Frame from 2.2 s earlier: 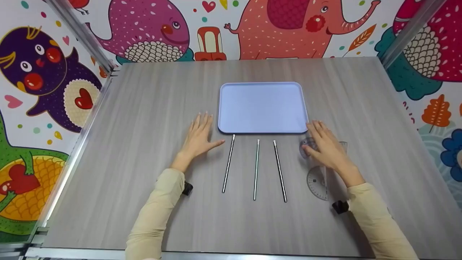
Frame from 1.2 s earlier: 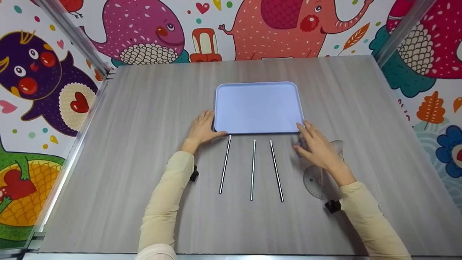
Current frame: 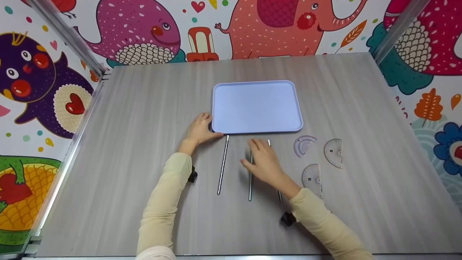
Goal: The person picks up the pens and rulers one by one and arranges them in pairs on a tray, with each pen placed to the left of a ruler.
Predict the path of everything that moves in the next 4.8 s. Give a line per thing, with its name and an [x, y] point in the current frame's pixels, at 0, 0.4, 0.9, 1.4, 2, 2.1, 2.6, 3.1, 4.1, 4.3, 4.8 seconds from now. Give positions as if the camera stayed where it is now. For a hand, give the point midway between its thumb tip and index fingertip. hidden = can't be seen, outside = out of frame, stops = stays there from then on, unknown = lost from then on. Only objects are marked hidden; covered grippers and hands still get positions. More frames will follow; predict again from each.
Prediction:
dark blue pencil: [223, 165] [223, 165] [223, 165] [227, 164] [230, 163] [231, 163] [232, 161] [238, 158] [240, 134] [238, 134] [238, 129]
right hand: [245, 153] [232, 163] [221, 176] [225, 177] [232, 173] [232, 172] [234, 174] [240, 171] [243, 147] [241, 146] [240, 141]

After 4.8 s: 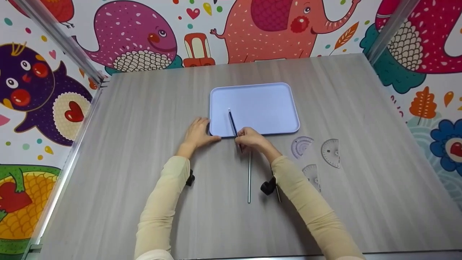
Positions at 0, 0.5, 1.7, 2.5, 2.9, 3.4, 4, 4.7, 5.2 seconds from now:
dark blue pencil: [235, 131] [234, 126] [229, 115] [225, 115] stops
right hand: [238, 144] [234, 138] [230, 127] [227, 125] stops

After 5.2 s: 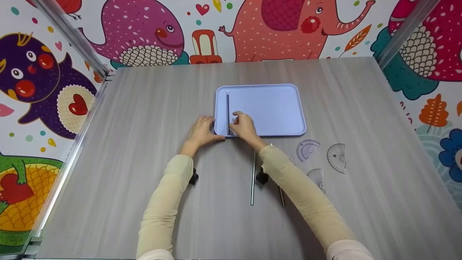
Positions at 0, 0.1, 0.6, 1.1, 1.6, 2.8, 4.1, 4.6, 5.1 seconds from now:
right hand: [231, 122] [231, 123] [226, 136] [232, 158] [254, 172] [300, 175] [313, 178] stops

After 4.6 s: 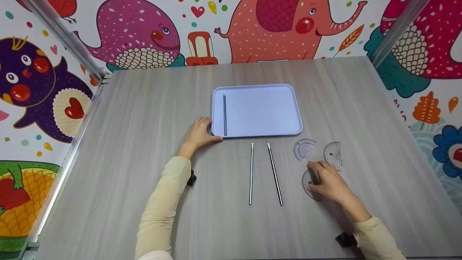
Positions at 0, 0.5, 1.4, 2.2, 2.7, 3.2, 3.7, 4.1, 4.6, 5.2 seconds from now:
clear gray protractor: [312, 183] [312, 184] [307, 184] [291, 177] [277, 166] [266, 155] [257, 142] [252, 137] [252, 132] [248, 123]
right hand: [309, 179] [307, 176] [308, 174] [291, 168] [278, 158] [268, 146] [261, 133] [258, 129] [257, 126] [254, 117]

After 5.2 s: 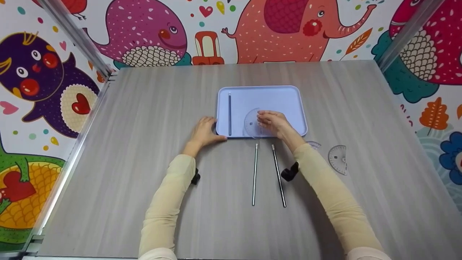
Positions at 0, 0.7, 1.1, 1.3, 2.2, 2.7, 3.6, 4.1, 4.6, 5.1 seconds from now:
clear gray protractor: [253, 123] [251, 118] [250, 117] [247, 114] [244, 114] stops
right hand: [259, 118] [258, 114] [255, 113] [252, 111] [248, 111] [247, 111] [251, 106] [250, 115] unknown

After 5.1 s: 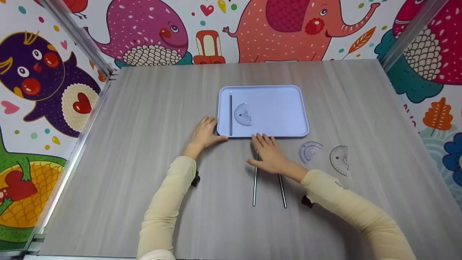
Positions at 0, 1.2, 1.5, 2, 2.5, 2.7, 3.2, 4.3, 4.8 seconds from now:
green pencil: [256, 176] [256, 176] [256, 176] [256, 176] [256, 176] [257, 175] [257, 177] [262, 154] [263, 143]
right hand: [249, 150] [256, 176] [265, 172] [261, 180] [255, 186] [257, 182] [257, 182] [264, 164] [263, 154]

